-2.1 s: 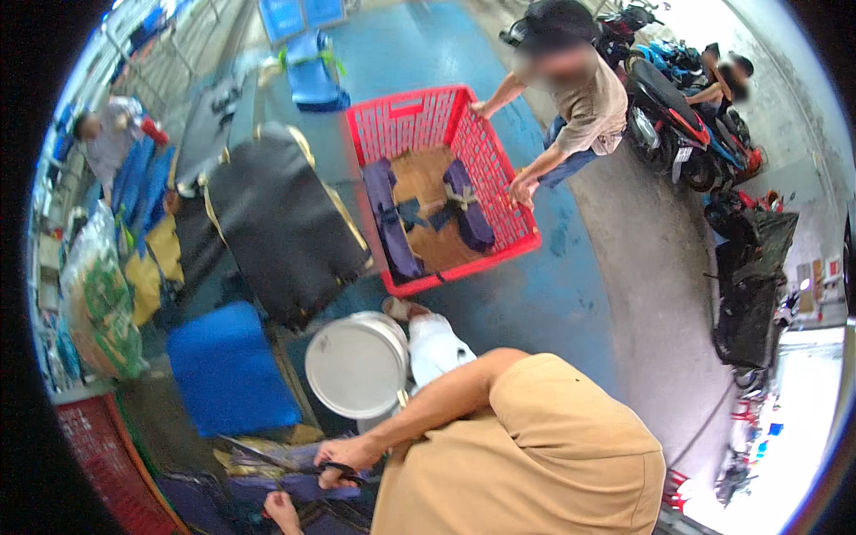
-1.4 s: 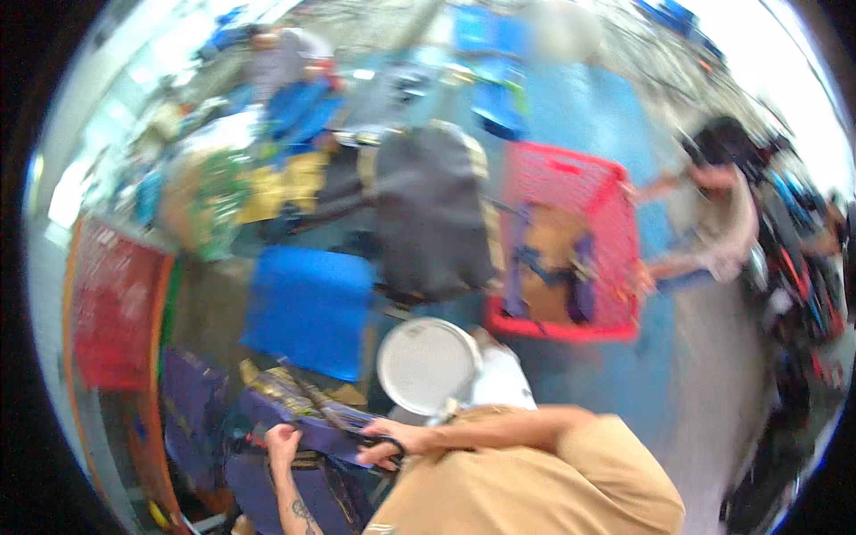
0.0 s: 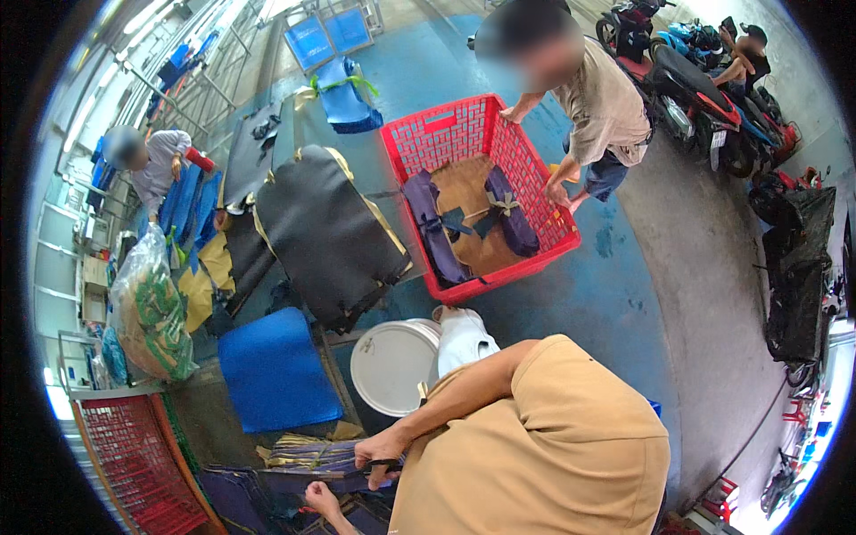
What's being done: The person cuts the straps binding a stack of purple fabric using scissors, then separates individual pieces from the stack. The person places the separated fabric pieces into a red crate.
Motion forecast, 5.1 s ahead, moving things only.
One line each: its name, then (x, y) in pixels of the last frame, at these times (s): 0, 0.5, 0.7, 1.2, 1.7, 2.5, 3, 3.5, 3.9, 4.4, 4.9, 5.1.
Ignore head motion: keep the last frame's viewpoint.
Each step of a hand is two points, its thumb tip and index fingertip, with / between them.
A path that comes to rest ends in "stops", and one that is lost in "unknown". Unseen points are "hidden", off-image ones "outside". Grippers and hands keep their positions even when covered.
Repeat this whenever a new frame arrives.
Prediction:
large black-handled scissors: (342, 472) (362, 454) (347, 429) (351, 422) (345, 424) (351, 420) (354, 423) (357, 418) (350, 420) (356, 423) (347, 423) (346, 420)
narrow purple fabric bundle with green strap: (318, 471) (341, 470) (330, 466) (328, 466) (325, 466) (326, 466) (323, 467) (323, 465) (324, 466) (336, 465) stops
left hand: (316, 480)/(318, 484) (327, 480)/(322, 477) (329, 476)/(324, 475) (327, 473)/(327, 476) (327, 478)/(326, 479) (330, 477)/(329, 478) (345, 491)/(330, 480) (352, 481)/(333, 479) (340, 479)/(335, 480) (347, 481)/(342, 481) stops
right hand: (374, 490)/(384, 477) (396, 464)/(407, 451) (387, 444)/(393, 436) (377, 427)/(381, 417) (367, 427)/(372, 416) (366, 417)/(370, 405) (370, 418)/(373, 407) (375, 412)/(377, 401) (368, 412)/(370, 402) (372, 415)/(377, 404) stops

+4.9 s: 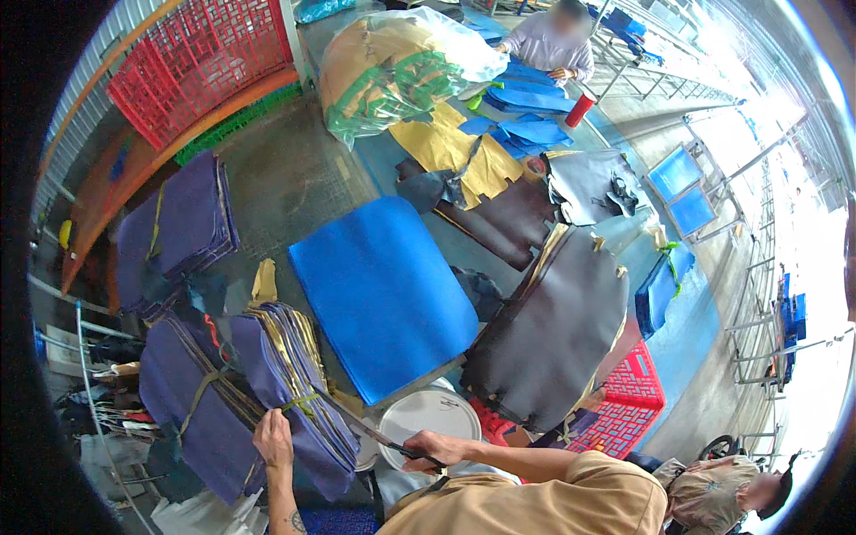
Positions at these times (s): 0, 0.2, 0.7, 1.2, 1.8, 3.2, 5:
large black-handled scissors: (377, 436) (382, 436) (383, 439) (380, 439) (385, 450) (382, 480) (380, 346)
left hand: (279, 417)/(276, 410) (280, 416)/(277, 410) (278, 415)/(276, 411) (280, 410)/(272, 404) (274, 404)/(266, 396) (279, 398)/(276, 388) (282, 410)/(282, 404)
right hand: (404, 469)/(420, 466) (409, 468)/(423, 467) (403, 470)/(419, 469) (392, 475)/(404, 475) (389, 481)/(401, 479) (386, 507)/(397, 506) (389, 382)/(394, 363)

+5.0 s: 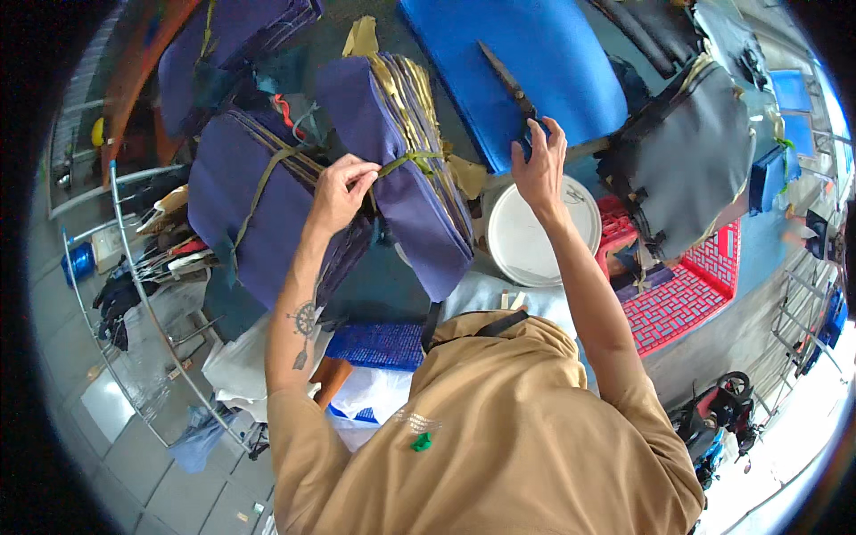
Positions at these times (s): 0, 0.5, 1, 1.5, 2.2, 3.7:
narrow purple fabric bundle with green strap: (399, 167) (394, 152) stops
left hand: (380, 172)/(380, 164) (385, 164)/(379, 163) (388, 163)/(383, 165) (386, 168)/(383, 163) (387, 165)/(379, 162) (378, 150)/(367, 159)
right hand: (522, 146)/(534, 123) (406, 176)/(412, 174) (390, 174)/(381, 185) (394, 163)/(388, 180) (389, 171)/(393, 194) (383, 186)/(379, 177)

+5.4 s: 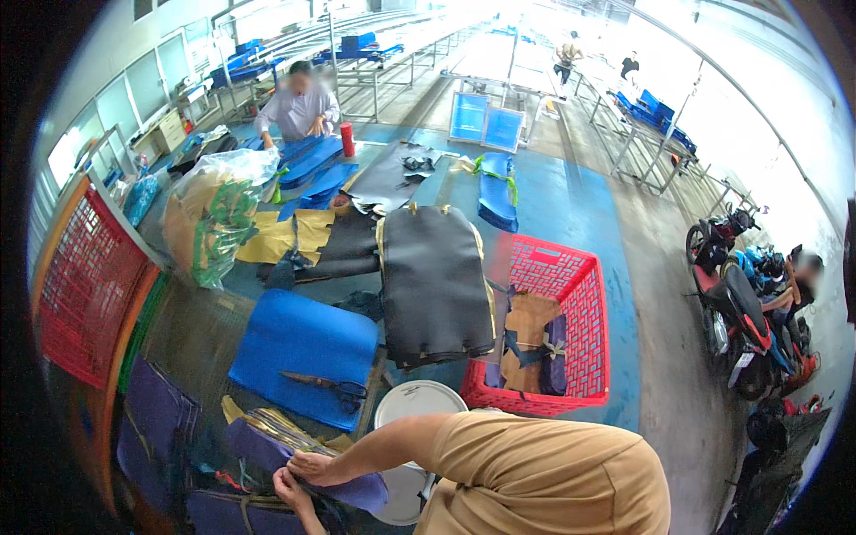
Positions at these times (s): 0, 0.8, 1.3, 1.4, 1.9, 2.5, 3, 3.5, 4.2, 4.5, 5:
large black-handled scissors: (325, 384) (325, 384) (325, 384) (325, 384) (325, 384) (325, 384) (325, 384) (321, 378) (361, 467) stops
left hand: (284, 468)/(284, 470) (297, 475)/(290, 475) (298, 479)/(290, 479) (303, 473)/(296, 473) (303, 469)/(294, 465) (307, 465)/(298, 464) (303, 463)/(302, 467) (312, 478)/(300, 467) (299, 463)/(301, 464) stops
right hand: (310, 476)/(298, 469) (305, 474)/(298, 466) (303, 474)/(300, 470) (309, 469)/(305, 463) (311, 466)/(308, 457) (304, 458)/(304, 453) (343, 378)/(348, 369) (346, 391)/(355, 388) (384, 475)/(416, 474) (381, 475)/(418, 471) (372, 483)/(409, 477)

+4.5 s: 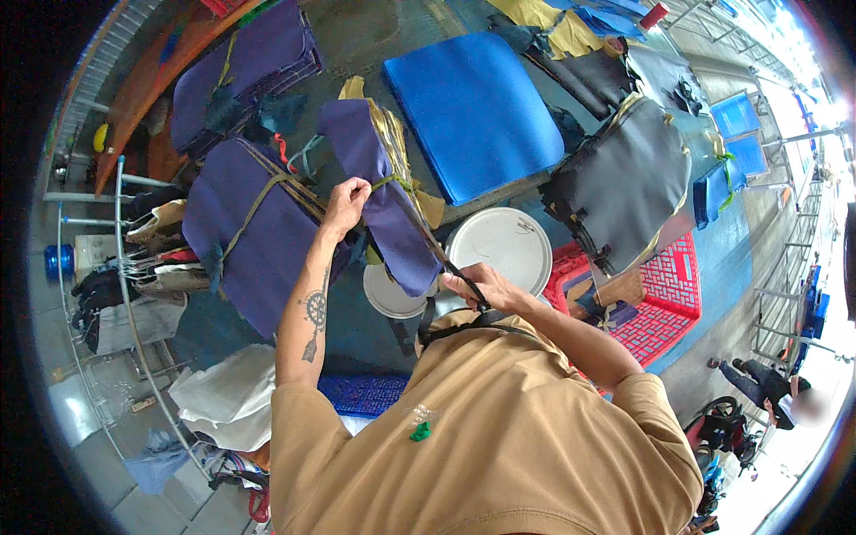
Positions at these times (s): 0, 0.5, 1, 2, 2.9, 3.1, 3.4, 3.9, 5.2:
large black-handled scissors: (439, 251) (434, 256) (427, 247) (425, 243) (433, 236) (428, 232) (433, 231) (434, 230) (430, 246)
left hand: (370, 188)/(370, 192) (369, 186)/(370, 191) (369, 184)/(371, 189) (371, 189)/(370, 189) (381, 182)/(382, 181) (383, 181)/(384, 180) (384, 181)/(384, 181) (383, 179)/(385, 180) (373, 189)/(372, 191)
right hand: (445, 276)/(469, 302) (428, 274)/(457, 300) (432, 268)/(463, 290) (433, 274)/(460, 288) (443, 268)/(465, 281) (443, 262)/(464, 276) (444, 258)/(465, 272) (445, 263)/(465, 273) (436, 275)/(456, 286)

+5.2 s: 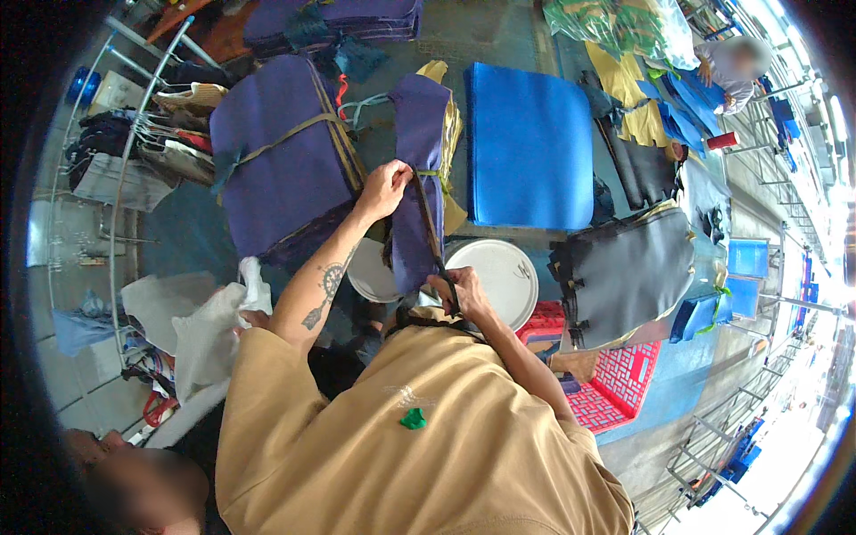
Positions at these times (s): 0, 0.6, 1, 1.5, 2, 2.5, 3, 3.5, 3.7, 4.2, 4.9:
large black-handled scissors: (435, 249) (434, 244) (434, 245) (466, 223) (426, 228) (384, 233) hidden hidden hidden hidden hidden
narrow purple fabric bundle with green strap: (421, 179) (421, 179) (420, 178) (417, 178) (416, 152) (415, 173) (415, 173) (418, 177) (417, 177) stops
left hand: (410, 173)/(408, 173) (408, 175)/(406, 176) (410, 172)/(408, 174) (394, 170)/(393, 171) (409, 184)/(398, 164) (322, 210)/(332, 206) (350, 178)/(352, 174) (403, 174)/(401, 165) (402, 172)/(401, 165) (405, 173)/(406, 168) (405, 171)/(399, 172)
right hand: (431, 278)/(443, 296) (431, 270)/(444, 291) (431, 274)/(443, 294) (446, 251)/(465, 260) (452, 244)/(451, 229) (389, 359)/(369, 340) (412, 366)/(399, 359) (460, 217)/(465, 208) (426, 177)/(430, 163) (445, 181)/(446, 175) (403, 203)/(437, 168)

